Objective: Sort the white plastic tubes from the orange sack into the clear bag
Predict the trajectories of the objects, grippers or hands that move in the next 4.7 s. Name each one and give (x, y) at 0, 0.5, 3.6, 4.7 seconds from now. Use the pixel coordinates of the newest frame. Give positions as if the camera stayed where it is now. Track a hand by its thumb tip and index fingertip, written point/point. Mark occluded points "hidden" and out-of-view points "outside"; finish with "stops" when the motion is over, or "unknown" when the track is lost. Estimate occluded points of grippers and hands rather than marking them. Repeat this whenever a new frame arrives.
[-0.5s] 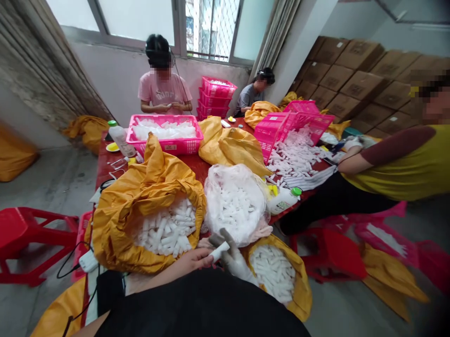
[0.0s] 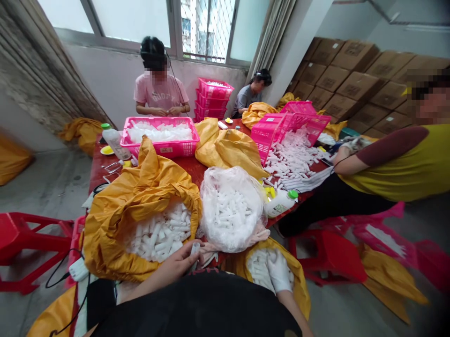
white plastic tube: (195, 251) (186, 244) hidden hidden
white plastic tube: hidden hidden (157, 234) (175, 231)
left hand: (198, 256)/(206, 247) (192, 248)/(192, 235) (156, 230)/(160, 222) (178, 237)/(182, 228)
right hand: (269, 244)/(272, 243) (235, 209)/(234, 207) unknown

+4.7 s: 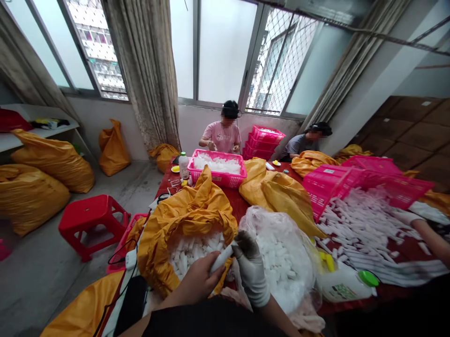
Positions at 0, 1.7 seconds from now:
left hand: (223, 267)/(226, 259) (255, 277)/(252, 289)
right hand: (234, 245)/(238, 234) (274, 257)/(274, 256)

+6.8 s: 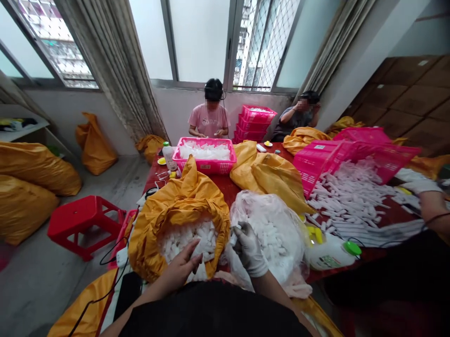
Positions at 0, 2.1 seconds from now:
left hand: (201, 256)/(201, 242) (194, 239)/(195, 230)
right hand: (236, 222)/(235, 224) (244, 243)/(244, 243)

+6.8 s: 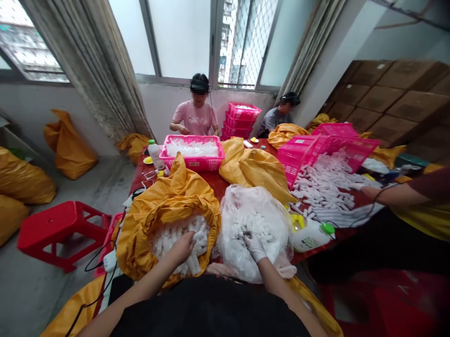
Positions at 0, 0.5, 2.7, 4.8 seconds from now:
left hand: (194, 241)/(197, 235) (207, 251)/(211, 240) (201, 254)/(207, 244) (192, 245)/(193, 241)
right hand: (243, 228)/(242, 230) (221, 226)/(220, 214) (217, 234)/(212, 233) unknown

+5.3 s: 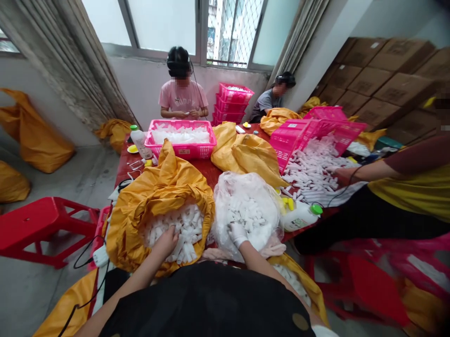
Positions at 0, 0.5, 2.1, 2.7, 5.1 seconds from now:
white plastic tube: hidden (200, 242) (196, 260) (201, 253) hidden
left hand: (179, 232)/(178, 229) (202, 246)/(208, 236) unknown

